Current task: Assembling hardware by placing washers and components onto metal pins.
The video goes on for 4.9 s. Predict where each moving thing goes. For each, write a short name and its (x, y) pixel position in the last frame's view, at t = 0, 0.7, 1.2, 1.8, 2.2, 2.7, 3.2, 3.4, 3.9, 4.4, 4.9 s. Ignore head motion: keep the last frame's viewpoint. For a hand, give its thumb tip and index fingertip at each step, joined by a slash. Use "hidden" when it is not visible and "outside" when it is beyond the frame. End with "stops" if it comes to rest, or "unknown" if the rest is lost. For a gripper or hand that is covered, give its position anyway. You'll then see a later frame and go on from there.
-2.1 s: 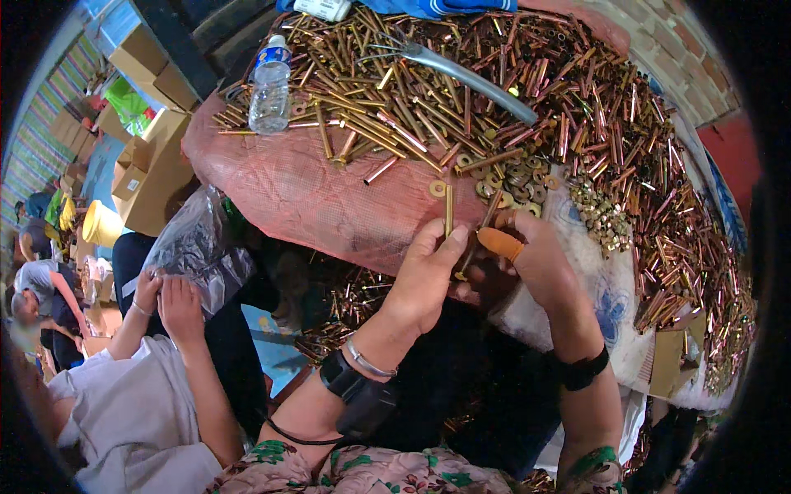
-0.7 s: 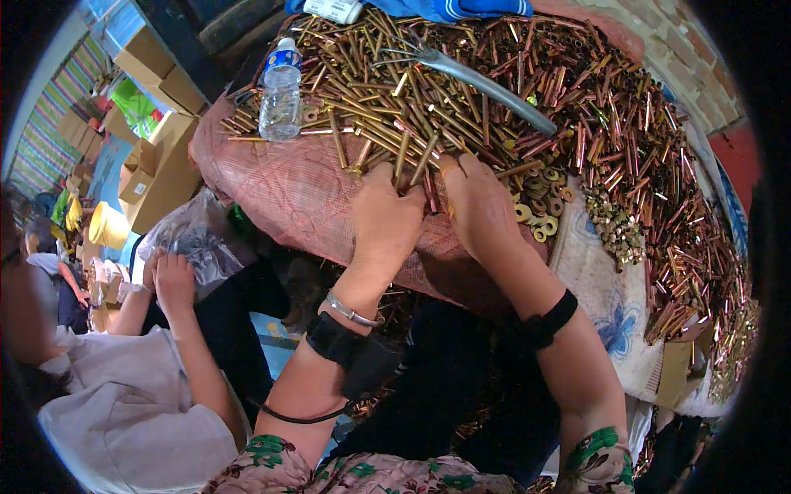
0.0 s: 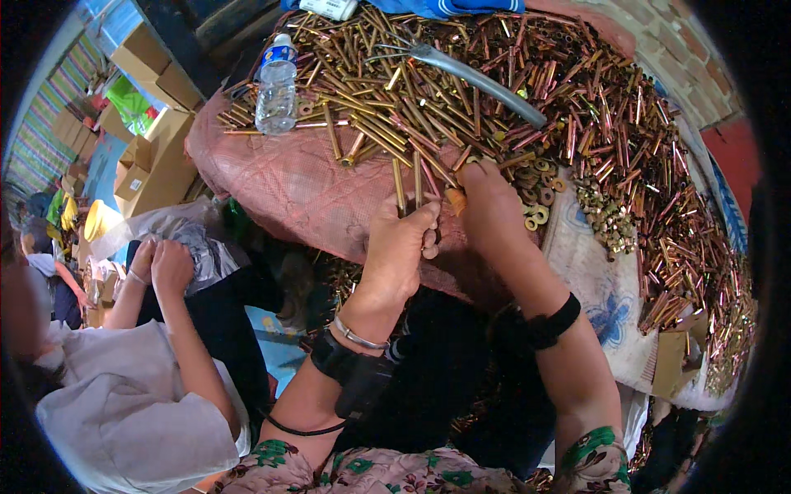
brass threaded bolt: (399, 188) (409, 210) (415, 229) (396, 224) (396, 239) (384, 242) (395, 256) (410, 263) (457, 272) (508, 287) (511, 298)
brass threaded bolt: (418, 182) (423, 205) (433, 226) (412, 221) (417, 233) (405, 235) (418, 254) (434, 263) (482, 264) (526, 285) (525, 296)
brass threaded bolt: hidden (433, 219) (445, 229) (425, 227) (433, 224) (420, 226) (437, 244) (455, 257) (494, 305) (561, 297) (555, 302)
copper-colored metal sleeve: (430, 177) (430, 177) (430, 177) (430, 177) (430, 177) (423, 175) (487, 186) (517, 206) (562, 294) (601, 317) (589, 314)
left hand: (434, 203)/(431, 203) (438, 224)/(438, 223) (439, 248)/(442, 246) (429, 245)/(428, 237) (426, 260)/(426, 248) (412, 257)/(416, 248) (422, 277)/(427, 266) (433, 287)/(439, 277) (489, 294)/(494, 286) (541, 316)/(536, 306) (535, 322)/(533, 319)
right hand: (463, 192)/(469, 182) (456, 200)/(463, 187) (463, 191)/(463, 184) (448, 234)/(451, 229) (445, 190)/(448, 179) (431, 187)/(434, 172) (477, 205)/(471, 188) (497, 218)/(492, 200) (504, 294)/(501, 278) (562, 321)/(559, 302) (604, 257)/(613, 259)

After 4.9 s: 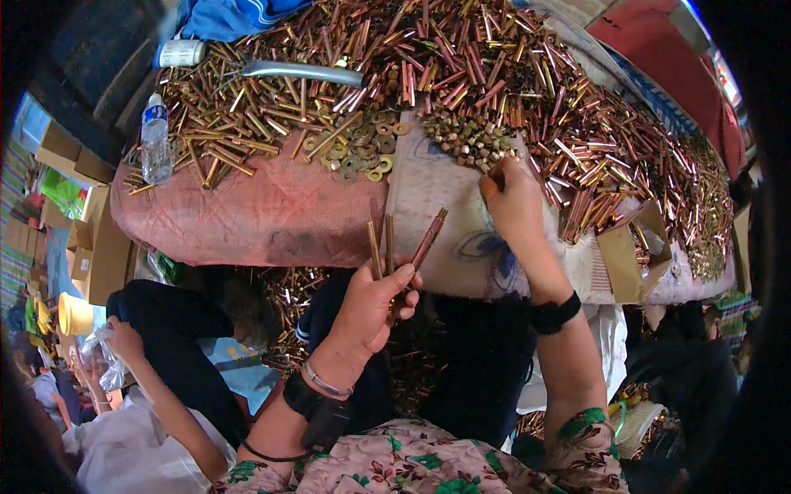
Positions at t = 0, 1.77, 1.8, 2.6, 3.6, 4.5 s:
brass threaded bolt: (374, 251) (380, 359) (379, 360) (379, 369) (387, 376) (387, 378)
brass threaded bolt: (389, 245) (390, 350) (390, 350) (390, 356) (397, 365) (398, 367)
brass threaded bolt: (428, 241) (429, 365) (428, 366) (429, 374) (431, 385) (430, 386)
copper-colored metal sleeve: (429, 238) (430, 381) (429, 382) (430, 397) (432, 411) (430, 412)
small brass nut: hidden (456, 353) (458, 352) (461, 360) (465, 376) (463, 377)
left hand: (410, 267)/(411, 265) (402, 381)/(398, 370) (402, 381)/(398, 370) (400, 388)/(396, 379) (400, 397)/(397, 388) (399, 397)/(396, 388)
right hand: (486, 179)/(499, 178) (467, 344)/(466, 338) (467, 346)/(466, 341) (468, 356)/(464, 350) (471, 369)/(469, 376) (470, 375)/(467, 372)

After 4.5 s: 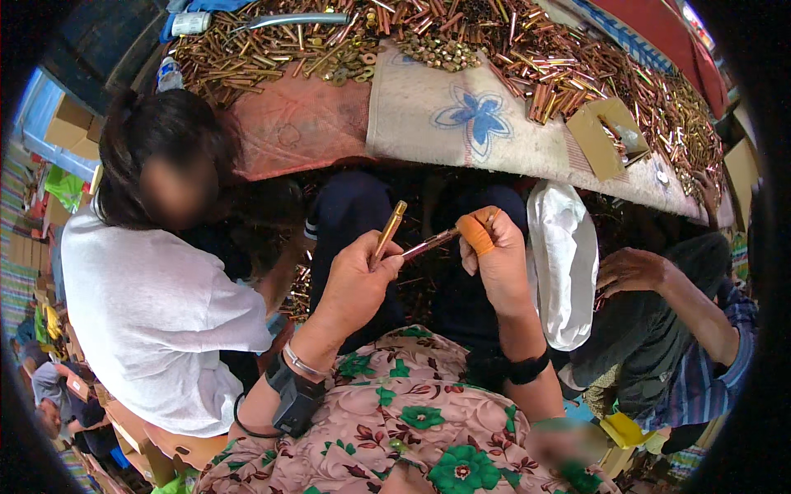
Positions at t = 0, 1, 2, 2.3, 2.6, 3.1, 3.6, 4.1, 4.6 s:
brass threaded bolt: (386, 238) (390, 237) (379, 183) (393, 120) (400, 80) (408, 75) (411, 75) (417, 79) (418, 81)
brass threaded bolt: (394, 225) (399, 225) (396, 176) (422, 114) (423, 72) (432, 66) (438, 69) (445, 74) (444, 75)
copper-colored metal sleeve: hidden hidden hidden hidden hidden hidden (497, 74) (499, 80) (476, 77)
left hand: (398, 259)/(395, 251) (402, 259)/(399, 254) (401, 191)/(403, 195) (415, 128)/(422, 135) (423, 86)/(431, 92) (430, 84)/(434, 84) (433, 82)/(435, 89) (438, 87)/(439, 92) (437, 89)/(441, 92)
right hand: (464, 223)/(461, 225) (467, 220)/(463, 228) (458, 187)/(464, 175) (501, 119)/(503, 114) (496, 86)/(499, 82) (460, 82)/(461, 73) (503, 84)/(505, 74) (502, 87)/(504, 77) (485, 78)/(488, 64)

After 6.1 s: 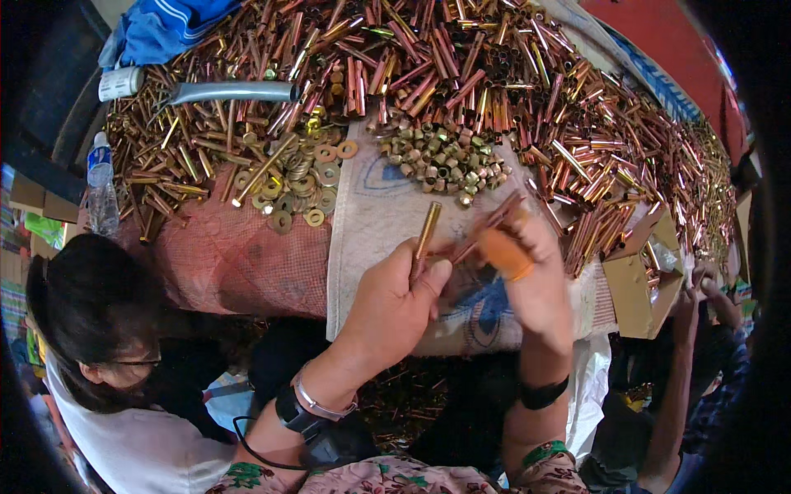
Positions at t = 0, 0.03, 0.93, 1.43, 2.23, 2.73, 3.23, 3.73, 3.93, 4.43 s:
brass threaded bolt: (425, 240) (423, 237) (389, 236) (403, 246) (419, 262) (389, 309) (350, 398) (343, 425) (349, 434) (345, 445)
brass threaded bolt: (466, 247) (462, 242) (439, 227) (459, 244) (455, 260) (439, 311) (396, 410) (385, 434) (391, 437) (382, 450)
copper-colored metal sleeve: (492, 222) (477, 228) (440, 225) (459, 244) (455, 260) (439, 311) (396, 410) (385, 434) (391, 437) (382, 450)
small brass nut: hidden hidden (476, 204) (489, 217) (485, 242) (475, 294) (421, 408) hidden hidden hidden
left hand: (448, 269)/(445, 256) (446, 265)/(443, 252) (424, 255)/(422, 247) (432, 270)/(432, 258) (431, 281)/(432, 265) (411, 331)/(413, 316) (375, 425)/(378, 415) (368, 446)/(371, 437) (370, 452)/(369, 444) (372, 460)/(369, 457)
right hand: (499, 233)/(490, 218) (484, 241)/(478, 227) (484, 214)/(486, 201) (505, 220)/(497, 201) (492, 226)/(494, 222) (483, 287)/(481, 279) (429, 406)/(425, 394) (417, 428)/(419, 417) (419, 427)/(424, 419) (416, 451)/(416, 445)

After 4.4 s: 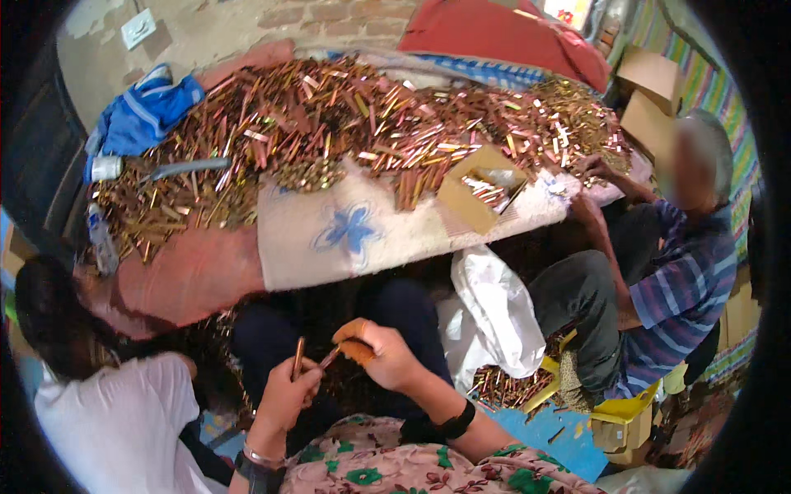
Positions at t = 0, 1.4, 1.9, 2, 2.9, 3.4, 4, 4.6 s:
brass threaded bolt: (298, 358) (318, 362) (320, 362) (322, 362) (312, 357) (223, 344) (236, 307) (231, 274)
brass threaded bolt: (328, 359) (344, 360) (344, 360) (345, 361) (336, 356) (278, 353) hidden hidden
copper-colored metal sleeve: (328, 359) (344, 360) (344, 360) (345, 361) (336, 356) (281, 350) hidden hidden
left hand: (322, 369)/(321, 372) (332, 374)/(327, 374) (334, 374)/(328, 374) (334, 375)/(328, 375) (325, 365)/(324, 366) (237, 341)/(249, 345) (244, 314)/(253, 309) (235, 286)/(246, 282)
right hand: (347, 344)/(343, 334) (363, 345)/(359, 339) (357, 339)/(362, 341) (359, 337)/(361, 339) (346, 338)/(345, 339) (289, 338)/(294, 329) (254, 235)/(254, 227) (249, 236)/(247, 221)

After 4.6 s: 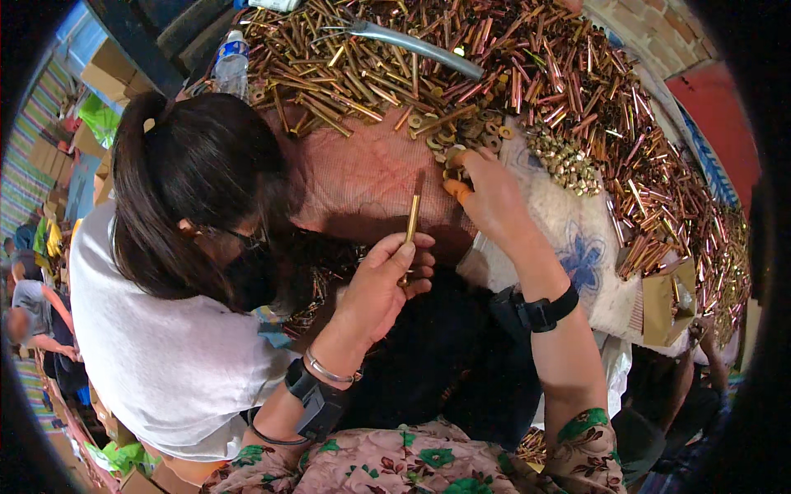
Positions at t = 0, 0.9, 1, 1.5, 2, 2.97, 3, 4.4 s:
brass threaded bolt: (412, 225) (423, 212) (424, 213) (422, 219) (442, 215) (501, 244) (502, 244) (510, 244)
left hand: (411, 245)/(425, 244) (420, 232)/(436, 235) (423, 234)/(437, 235) (427, 249)/(432, 236) (445, 239)/(453, 245) (501, 263)/(502, 268) (502, 263)/(502, 269) (507, 263)/(510, 267)
right hand: (454, 182)/(461, 164) (459, 189)/(466, 172) (461, 186)/(468, 171) (472, 145)/(466, 126) (550, 150)/(547, 135) (505, 111)/(512, 93) (506, 111)/(514, 92) (601, 228)/(607, 212)

